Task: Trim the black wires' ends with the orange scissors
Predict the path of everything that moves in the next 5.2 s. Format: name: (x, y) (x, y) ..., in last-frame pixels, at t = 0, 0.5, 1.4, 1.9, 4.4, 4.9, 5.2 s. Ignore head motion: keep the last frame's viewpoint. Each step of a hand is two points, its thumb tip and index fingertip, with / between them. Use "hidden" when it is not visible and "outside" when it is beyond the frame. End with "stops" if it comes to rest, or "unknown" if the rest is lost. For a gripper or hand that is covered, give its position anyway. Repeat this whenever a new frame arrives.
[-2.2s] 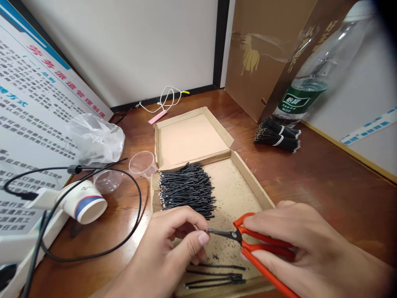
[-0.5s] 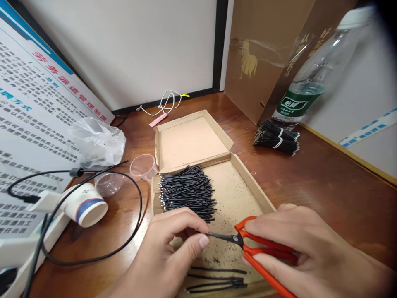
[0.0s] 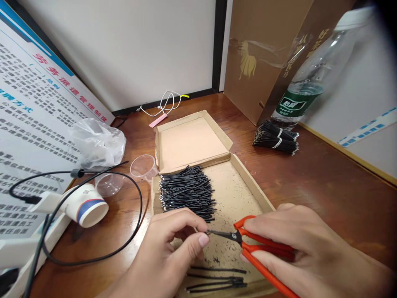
orange scissors: (256, 247) (267, 222) (268, 214) (269, 224) hidden (257, 243) (258, 244)
short black wire: (205, 233) (182, 196) hidden hidden hidden hidden hidden
short black wire: (218, 269) (218, 269) (238, 271) (223, 238) (208, 229) stops
left hand: (207, 231)/(209, 244) (185, 193)/(186, 203) (224, 259)/(225, 270) (210, 236)/(216, 249) (208, 227)/(212, 244) stops
right hand: (251, 239)/(254, 254) (251, 218)/(257, 228) (253, 206)/(266, 219) (251, 218)/(261, 229) unknown

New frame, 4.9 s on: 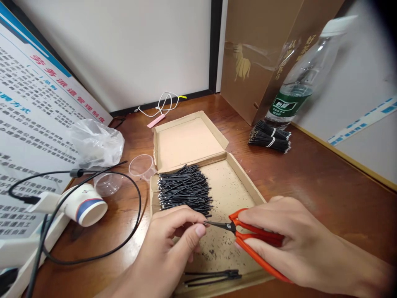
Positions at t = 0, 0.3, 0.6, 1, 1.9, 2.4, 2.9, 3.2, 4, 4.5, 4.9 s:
orange scissors: (251, 236) (251, 237) (251, 235) (251, 234) (256, 213) (258, 214) (257, 214) (256, 213) (253, 230) (252, 236) (251, 236)
short black wire: (203, 223) (203, 223) (203, 222) (204, 220) (182, 184) hidden hidden hidden hidden hidden hidden
small bunch of black wires: (213, 276) (213, 276) (213, 276) (213, 276) (213, 276) (213, 276) (224, 264) (222, 260) (199, 221) (203, 224) (204, 227)
left hand: (204, 222)/(209, 237) (204, 223)/(209, 236) (205, 224)/(209, 238) (203, 223)/(209, 235) (185, 182)/(187, 188) (203, 209)/(196, 218) (207, 257)/(213, 269) (206, 255)/(211, 268) (200, 224)/(205, 233) (207, 226)/(208, 237) (207, 227)/(211, 245)
right hand: (244, 228)/(264, 248) (244, 230)/(256, 247) (244, 227)/(262, 248) (243, 226)/(264, 247) (244, 204)/(250, 219) (243, 208)/(268, 230) (246, 206)/(258, 222) (245, 205)/(251, 216) (242, 224)/(245, 234) (243, 228)/(251, 245) (244, 227)/(257, 246)

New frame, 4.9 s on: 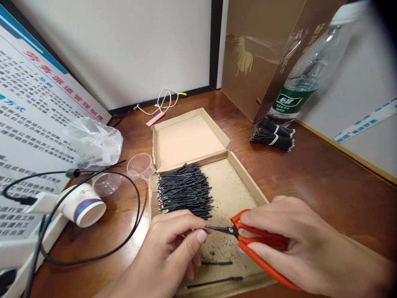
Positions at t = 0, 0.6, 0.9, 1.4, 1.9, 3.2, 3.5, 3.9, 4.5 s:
small bunch of black wires: (203, 229) (203, 228) (204, 226) (204, 225) (203, 219) (203, 227) stops
left hand: (208, 229)/(211, 248) (204, 227)/(210, 248) (204, 226)/(210, 245) (205, 224)/(207, 247) (204, 223)/(211, 238) (204, 224)/(211, 247) (204, 226)/(209, 248) (203, 227)/(211, 248) (203, 228)/(211, 244)
right hand: (245, 229)/(259, 248) (247, 228)/(258, 249) (248, 230)/(253, 245) (247, 228)/(255, 246) (248, 225)/(261, 246) (239, 245)/(253, 244) (249, 235)/(243, 242) (250, 232)/(240, 237) (253, 234)/(243, 242)

